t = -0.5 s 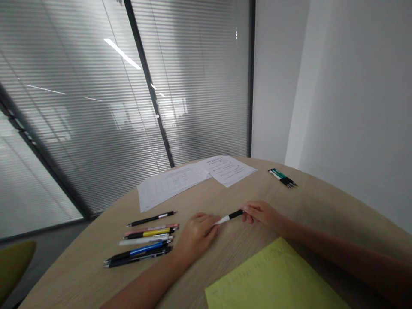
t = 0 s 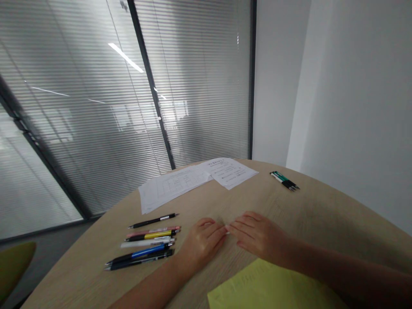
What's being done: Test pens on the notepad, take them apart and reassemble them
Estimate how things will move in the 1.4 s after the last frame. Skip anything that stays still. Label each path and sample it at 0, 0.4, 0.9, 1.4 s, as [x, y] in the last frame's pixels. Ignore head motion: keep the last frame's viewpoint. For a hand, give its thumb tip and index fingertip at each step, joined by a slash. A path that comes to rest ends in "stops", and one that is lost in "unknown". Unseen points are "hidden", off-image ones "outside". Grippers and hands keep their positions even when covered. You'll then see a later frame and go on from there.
white pen with black grip: [228, 229] [235, 218] [262, 198] [274, 200]
left hand: [224, 235]/[231, 234] [219, 227]/[224, 219] [225, 238]/[221, 215] [223, 237]/[221, 217]
right hand: [238, 239]/[226, 232] [246, 218]/[235, 215] [252, 190]/[250, 192] [267, 168]/[279, 190]

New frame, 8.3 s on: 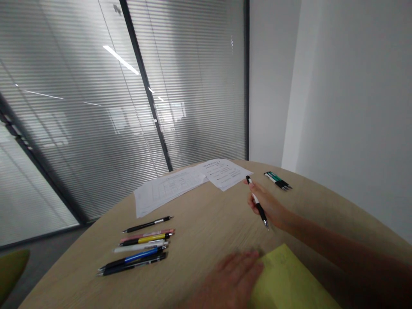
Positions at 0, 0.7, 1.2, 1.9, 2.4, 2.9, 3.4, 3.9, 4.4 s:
white pen with black grip: [257, 203] [266, 199] [264, 198] [268, 197] [269, 201] [267, 200] [266, 191] [269, 185] [271, 185]
right hand: [248, 185]/[244, 189] [261, 169]/[270, 187] [256, 167]/[257, 185] [265, 193]/[262, 188] [263, 193]/[263, 192] [274, 212]/[282, 214] [275, 199]/[279, 201] [275, 191]/[278, 194] [279, 194]/[283, 195]

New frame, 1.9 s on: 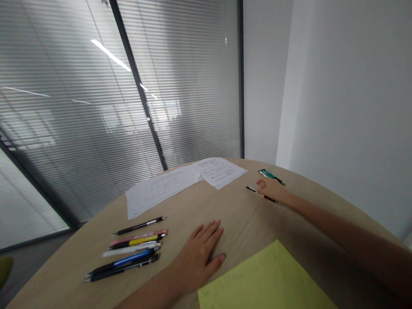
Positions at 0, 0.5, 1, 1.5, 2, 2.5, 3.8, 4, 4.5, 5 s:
white pen with black grip: [263, 195] [263, 199] [261, 198] [260, 189] [263, 183] [265, 182] [264, 179] stops
right hand: [259, 191]/[256, 186] [257, 190]/[258, 190] [268, 209]/[276, 210] [269, 196]/[273, 198] [269, 188]/[272, 192] [273, 191]/[276, 193] [271, 187]/[274, 190] [275, 182]/[276, 186] [284, 182]/[281, 177] [274, 183]/[274, 179]

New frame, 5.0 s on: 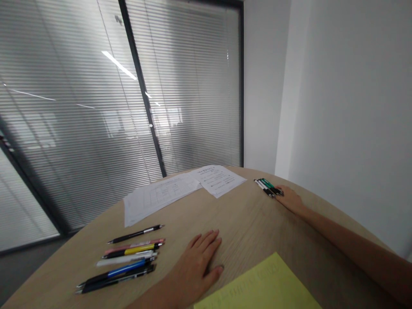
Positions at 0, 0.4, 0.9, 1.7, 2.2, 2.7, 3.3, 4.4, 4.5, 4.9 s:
black click pen: [136, 233] [136, 233] [136, 233] [136, 233] [136, 233] [136, 233] hidden [153, 211] [154, 211] [167, 228]
left hand: [220, 270]/[222, 242] [219, 270]/[223, 242] [220, 271]/[224, 242] [220, 270]/[223, 242] [220, 271]/[223, 242] [222, 273]/[223, 242] [171, 235]/[178, 220] [157, 201]/[158, 203] [157, 198]/[157, 199] [154, 194]/[160, 219]
right hand: [273, 193]/[274, 188] [275, 193]/[273, 190] [275, 195]/[274, 194] [275, 193]/[273, 193] [274, 192]/[270, 190] [256, 248]/[247, 244] [249, 240]/[239, 235] [241, 211]/[238, 209] stops

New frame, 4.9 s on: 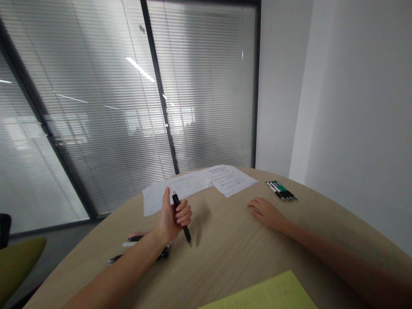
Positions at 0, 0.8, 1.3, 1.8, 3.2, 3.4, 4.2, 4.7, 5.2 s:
black click pen: [182, 219] [182, 219] [183, 224] [187, 228] [175, 207] [176, 208] [181, 217] [181, 216] [184, 221]
left hand: [170, 187]/[176, 210] [167, 189]/[172, 212] [175, 193]/[175, 216] [180, 198]/[177, 218] [162, 181]/[164, 199] [166, 181]/[166, 199] [175, 185]/[170, 206] stops

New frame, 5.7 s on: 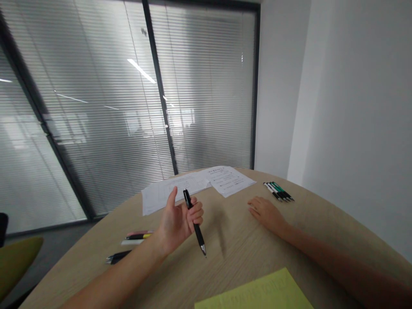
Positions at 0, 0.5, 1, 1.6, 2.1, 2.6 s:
left hand: [182, 188]/[190, 203] [190, 192]/[184, 217] [174, 186]/[179, 216] [176, 187]/[178, 214] [187, 191]/[178, 215] [180, 190]/[183, 215]

